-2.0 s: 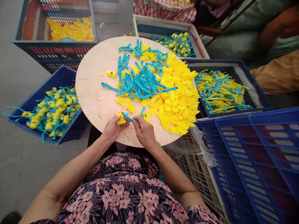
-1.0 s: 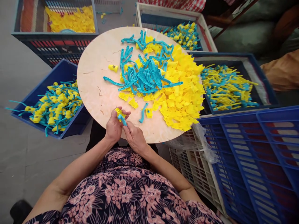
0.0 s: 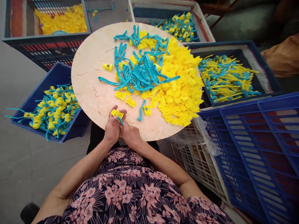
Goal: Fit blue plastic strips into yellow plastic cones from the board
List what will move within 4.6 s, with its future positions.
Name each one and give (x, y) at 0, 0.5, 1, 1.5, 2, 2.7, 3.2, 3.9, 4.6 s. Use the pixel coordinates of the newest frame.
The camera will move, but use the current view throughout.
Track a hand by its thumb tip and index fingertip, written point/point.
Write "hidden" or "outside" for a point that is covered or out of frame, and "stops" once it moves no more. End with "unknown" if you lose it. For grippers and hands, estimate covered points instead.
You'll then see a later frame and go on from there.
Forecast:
blue plastic strip: (121, 121) (122, 130) (121, 130) (123, 129) (123, 131) (123, 133) stops
blue plastic strip: (141, 110) (141, 110) (134, 109) (125, 114) (124, 114) (134, 123) stops
yellow plastic cone half: (147, 111) (147, 111) (147, 111) (147, 111) (147, 111) (164, 116) (161, 109) (155, 116) (153, 117)
left hand: (119, 116)/(117, 108) (122, 113)/(120, 108) (122, 113)/(123, 108) (123, 113)/(122, 109) (125, 112)/(122, 109) (128, 112)/(124, 109) stops
right hand: (121, 126)/(121, 126) (136, 121)/(133, 120) (141, 107)/(137, 109) (130, 117)/(127, 115) (128, 120)/(126, 118) (158, 119)/(154, 112) (154, 111)/(153, 112) (152, 114)/(153, 110) (150, 119)/(149, 120)

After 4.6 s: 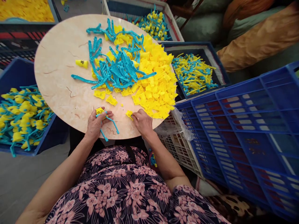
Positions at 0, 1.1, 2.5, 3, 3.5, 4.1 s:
blue plastic strip: (103, 134) (102, 134) (100, 133) (102, 131) (102, 132) (97, 131)
yellow plastic cone half: (129, 114) (125, 115) (107, 111) (102, 114) (101, 113) (99, 113)
left hand: (108, 112)/(104, 108) (107, 112)/(105, 108) (105, 112)/(104, 109) (91, 105)/(105, 109) (92, 105)/(107, 109) (97, 105)/(103, 110)
right hand: (132, 116)/(131, 117) (125, 117)/(124, 114) (108, 117)/(108, 109) (100, 119)/(101, 111) (101, 118)/(101, 110) (112, 113)/(110, 111)

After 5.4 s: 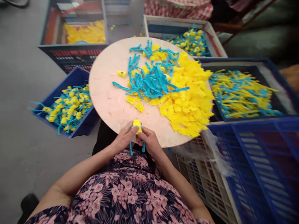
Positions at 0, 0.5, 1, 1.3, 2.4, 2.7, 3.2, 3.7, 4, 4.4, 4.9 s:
yellow plastic cone half with black mark: (137, 126) (95, 127) hidden hidden hidden hidden hidden hidden hidden hidden hidden
blue plastic strip: (131, 147) (99, 145) hidden hidden hidden hidden hidden hidden hidden hidden hidden
blue plastic strip: (144, 145) (109, 135) hidden hidden hidden hidden hidden hidden hidden hidden hidden
yellow plastic cone half: (137, 125) (95, 126) hidden hidden hidden hidden hidden hidden hidden hidden hidden
yellow plastic cone half with black mark: (131, 100) (131, 100) (131, 100) (131, 100) (131, 100) (133, 101) (137, 112) (130, 118) (129, 115) (128, 113) (126, 115)
blue plastic strip: hidden hidden hidden hidden (153, 113) (151, 111) (150, 108) (151, 112) (145, 114) (132, 121) (131, 121)
left hand: (139, 126)/(142, 125) (93, 121)/(99, 125) (33, 109)/(48, 107) (72, 114)/(76, 114) (129, 106)/(129, 101) (135, 109)/(133, 108) (132, 109)/(135, 111) (128, 113)/(131, 111) (128, 111)/(130, 108) (128, 112)/(130, 108) (126, 114)/(127, 110)
right hand: (138, 132)/(137, 136) (143, 125)/(143, 121) (142, 125)/(145, 121) (142, 125)/(144, 122) (157, 117)/(157, 113) (151, 117)/(152, 110) (140, 115)/(140, 112) (149, 116)/(151, 113) (144, 119)/(143, 118) (133, 127)/(129, 126) (131, 127)/(129, 126)

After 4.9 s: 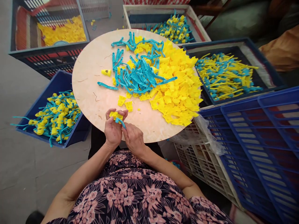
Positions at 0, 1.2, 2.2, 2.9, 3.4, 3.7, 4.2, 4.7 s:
blue plastic strip: (121, 122) (120, 122) (119, 124) (117, 126) (120, 118) (121, 120) (119, 127) (115, 128)
left hand: (114, 117)/(114, 112) (107, 114)/(110, 114) (110, 116)/(113, 114) (112, 116)/(112, 115) (112, 113)/(115, 108) (121, 115)/(116, 108) (118, 112)/(117, 109) (119, 112)/(120, 110)
right hand: (123, 129)/(121, 127) (119, 129)/(121, 132) (119, 129)/(121, 133) (117, 131)/(119, 132) (120, 124)/(121, 124) (120, 124)/(121, 124) (131, 115)/(131, 116) (141, 99)/(139, 97)

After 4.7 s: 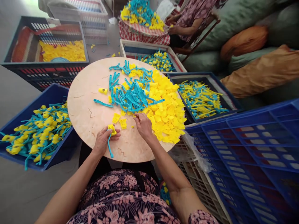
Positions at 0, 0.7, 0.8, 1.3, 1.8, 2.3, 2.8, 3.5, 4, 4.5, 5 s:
yellow plastic cone half with black mark: (112, 129) (112, 130) (113, 129) (112, 130) (109, 128) (110, 131) (106, 133) stops
blue plastic strip: (109, 146) (111, 145) (112, 145) (110, 144) (112, 136) (111, 137) (112, 138) (111, 139) stops
blue plastic strip: hidden (125, 118) (119, 129) (123, 129) (136, 130) stops
left hand: (114, 129)/(115, 126) (114, 129)/(115, 127) (115, 129)/(115, 127) (112, 127)/(113, 127) (111, 127)/(109, 127) (104, 126)/(110, 126) (101, 128)/(108, 128) stops
right hand: (135, 116)/(133, 115) (129, 121)/(128, 122) (122, 133)/(121, 134) (126, 133)/(123, 134) (113, 141)/(112, 136) (114, 144)/(110, 140) (116, 146)/(112, 140) (114, 147)/(112, 141) (114, 147)/(112, 142) (115, 147)/(112, 140) (115, 149)/(112, 135)

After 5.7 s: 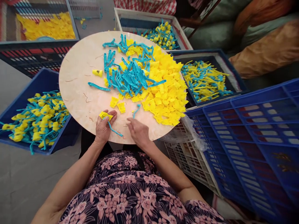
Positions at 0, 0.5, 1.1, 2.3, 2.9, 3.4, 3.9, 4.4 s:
blue plastic strip: (114, 131) (112, 133) (113, 132) (113, 133) (112, 134) (112, 139) (112, 136) (110, 134)
blue plastic strip: (136, 111) (136, 117) (126, 114) (116, 117) (120, 125) stops
yellow plastic cone half: hidden hidden hidden hidden hidden hidden (158, 117) (140, 113)
left hand: (109, 116)/(107, 112) (111, 116)/(111, 112) (113, 116)/(112, 112) (114, 114)/(111, 112) (114, 115)/(110, 113) (116, 116)/(113, 113) stops
right hand: (126, 123)/(125, 118) (134, 117)/(135, 113) (126, 119)/(123, 116) (119, 124)/(117, 119) (130, 116)/(127, 113) (140, 99)/(138, 97) (160, 113)/(159, 110) (142, 116)/(141, 116)

